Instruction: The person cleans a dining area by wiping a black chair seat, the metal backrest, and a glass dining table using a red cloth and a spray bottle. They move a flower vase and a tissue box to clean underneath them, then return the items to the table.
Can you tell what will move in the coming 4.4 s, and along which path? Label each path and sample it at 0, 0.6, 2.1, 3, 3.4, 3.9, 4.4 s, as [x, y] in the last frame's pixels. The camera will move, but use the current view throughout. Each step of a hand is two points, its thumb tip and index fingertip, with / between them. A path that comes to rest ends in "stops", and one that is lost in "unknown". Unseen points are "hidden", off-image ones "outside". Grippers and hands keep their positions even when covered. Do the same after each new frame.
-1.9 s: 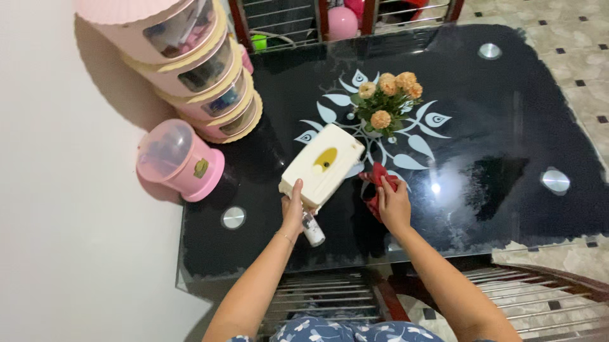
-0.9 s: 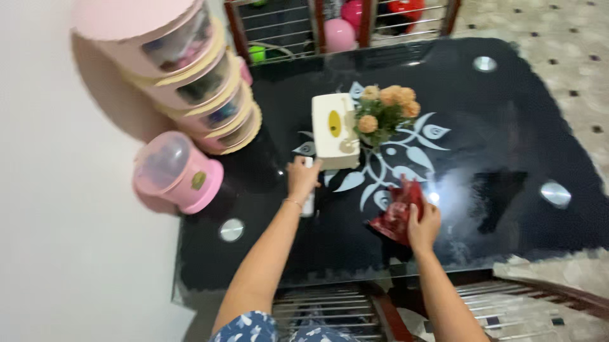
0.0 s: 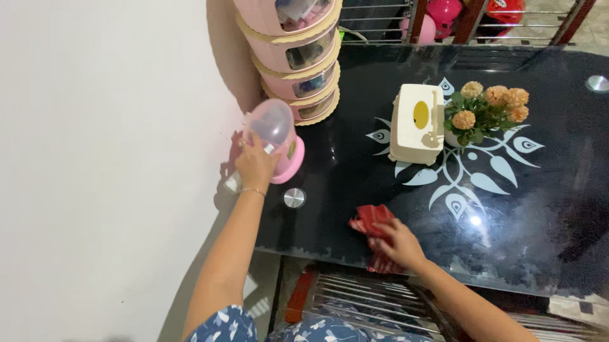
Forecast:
red checked cloth: [376, 228] [283, 135] [337, 147] [305, 146] [305, 189] [318, 180] [334, 170]
small clear spray bottle: [243, 173] [278, 192] [273, 189] [259, 170] [268, 172] [267, 177] [271, 179]
pink container with clear lid: [276, 140] [286, 176] [281, 152] [269, 170] [274, 165] stops
left hand: [282, 154]/[251, 129] [293, 187]/[272, 170] [287, 132]/[290, 155] [276, 168]/[263, 152] [282, 172]/[269, 153] [282, 176]/[268, 156] [286, 176]/[272, 156]
right hand: [376, 242]/[374, 225] [289, 143]/[284, 132] [346, 127]/[346, 118] [298, 133]/[296, 127] [305, 193]/[313, 181] [317, 179]/[318, 176] [323, 168]/[321, 162]

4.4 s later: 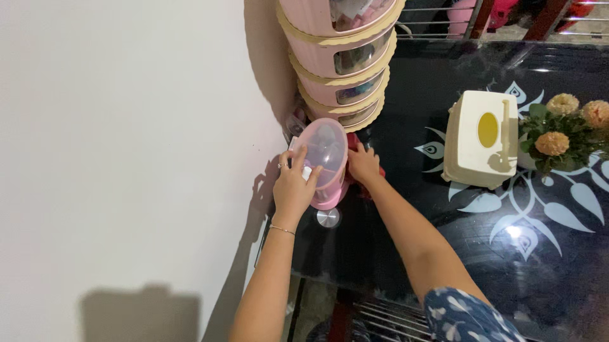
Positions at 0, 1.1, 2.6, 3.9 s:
red checked cloth: [360, 160] [367, 176] [364, 171] [312, 239]
small clear spray bottle: [304, 171] [294, 170] [308, 175] [274, 201]
pink container with clear lid: [324, 161] [305, 182] [322, 187] [278, 185]
left hand: [320, 169]/[304, 146] [311, 169]/[294, 146] [322, 176]/[310, 158] [299, 172]/[274, 140]
right hand: [348, 158]/[346, 152] [361, 194]/[357, 179] [358, 190]/[359, 174] [308, 256]/[310, 244]

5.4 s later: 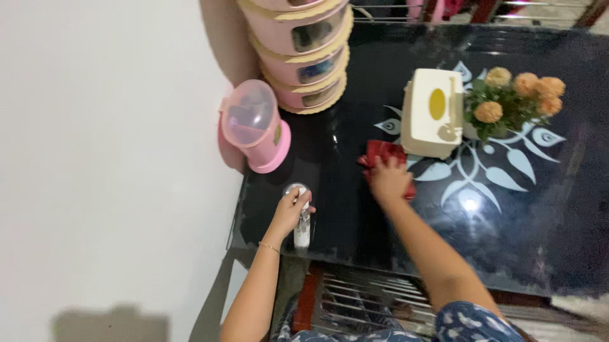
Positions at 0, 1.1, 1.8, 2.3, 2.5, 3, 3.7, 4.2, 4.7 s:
red checked cloth: [384, 161] [470, 172] [464, 171] [371, 217] [475, 188] [473, 173] [441, 169] [359, 171] [350, 212]
small clear spray bottle: [303, 226] hidden [312, 223] [324, 221] [316, 220] [295, 220] [265, 219] hidden hidden
left hand: [307, 192]/[308, 200] [352, 186]/[347, 205] [338, 183]/[331, 205] [350, 180]/[345, 201] [359, 192]/[349, 212] [352, 187]/[344, 207] [288, 186]/[282, 204] [307, 203]/[292, 225] [314, 194]/[300, 210]
right hand: [368, 170]/[374, 160] [452, 173]/[463, 167] [438, 175]/[448, 167] [370, 244]/[365, 224] [462, 200]/[467, 185] [450, 173]/[459, 168] [415, 169]/[434, 165] [341, 179]/[350, 172] [348, 239]/[343, 219]

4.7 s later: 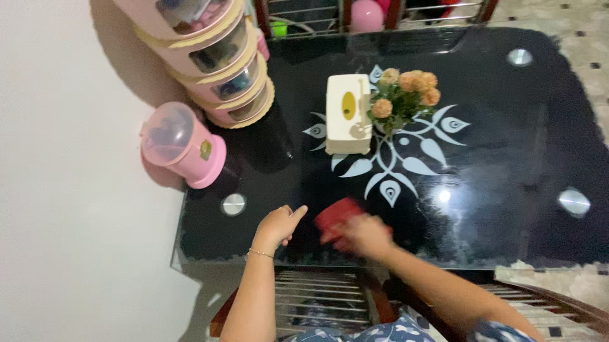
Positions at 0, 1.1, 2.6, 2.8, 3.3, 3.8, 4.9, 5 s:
red checked cloth: [343, 219] [391, 226] [499, 204] [409, 214] [418, 192] [391, 220] [375, 162] [365, 164]
small clear spray bottle: hidden hidden hidden hidden [343, 242] [346, 230] [324, 245] [322, 250]
left hand: [305, 206]/[293, 224] [383, 229]/[356, 213] [382, 246]/[364, 223] [385, 244]/[364, 228] [386, 216]/[372, 229] [357, 186]/[358, 206] [319, 199]/[326, 218] [312, 204]/[319, 219]
right hand: [344, 247]/[337, 227] [393, 252]/[381, 235] [472, 213]/[481, 199] [404, 230]/[399, 214] [400, 208]/[407, 195] [390, 241]/[380, 223] [371, 177]/[364, 166] [356, 182]/[358, 170]

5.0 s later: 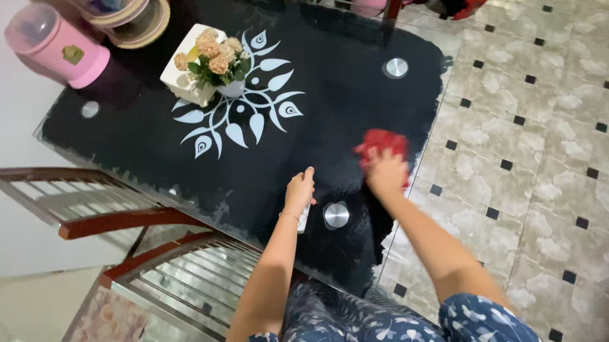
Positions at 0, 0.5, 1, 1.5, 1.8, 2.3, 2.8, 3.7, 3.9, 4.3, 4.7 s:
red checked cloth: [383, 151] [351, 149] [323, 226] [311, 244] [314, 246] [314, 203] [315, 235] [307, 270] [292, 198] [279, 230] [317, 134]
small clear spray bottle: [304, 215] [288, 237] [294, 238] [290, 230] hidden hidden hidden [274, 229] [271, 241] [262, 251] [260, 259]
left hand: [311, 168]/[313, 185] [289, 187]/[295, 208] [300, 202]/[301, 207] [284, 184]/[294, 199] [278, 169]/[290, 189] [265, 168]/[279, 184] [269, 168]/[281, 186] [257, 185]/[271, 201] [254, 197]/[267, 213] [239, 209]/[256, 223] [241, 208]/[256, 220]
right hand: [366, 165]/[374, 154] [344, 165]/[341, 154] [332, 250]/[321, 234] [317, 266]/[303, 252] [320, 270]/[303, 258] [319, 227]/[308, 210] [324, 258]/[310, 246] [298, 262]/[295, 259] [304, 210]/[300, 204] [284, 253]/[280, 246] [313, 145]/[309, 136]

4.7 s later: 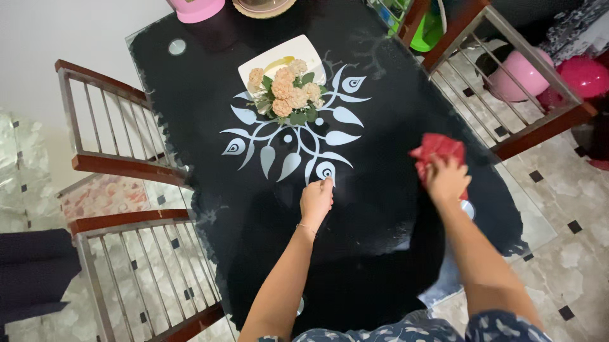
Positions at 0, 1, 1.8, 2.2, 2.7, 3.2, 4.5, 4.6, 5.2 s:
red checked cloth: [440, 159] [329, 194] [313, 260] [402, 162] [412, 202] [343, 261] [417, 204] [377, 211] [338, 204]
small clear spray bottle: [313, 229] [298, 241] [292, 243] [297, 252] [303, 256] [311, 253] [323, 249] [319, 249] [311, 261]
left hand: [330, 176]/[333, 195] [297, 196]/[304, 218] [294, 197]/[300, 212] [306, 206]/[310, 222] [326, 215]/[321, 237] [338, 212]/[330, 235] [339, 204]/[338, 227] [334, 203]/[333, 226] [317, 212]/[319, 234]
right hand: [427, 166]/[429, 155] [330, 214]/[330, 206] [312, 281]/[303, 272] [386, 174]/[389, 162] [406, 224]/[408, 208] [343, 284]/[337, 269] [405, 208]/[409, 198] [371, 231]/[371, 224] [341, 220]/[338, 210]

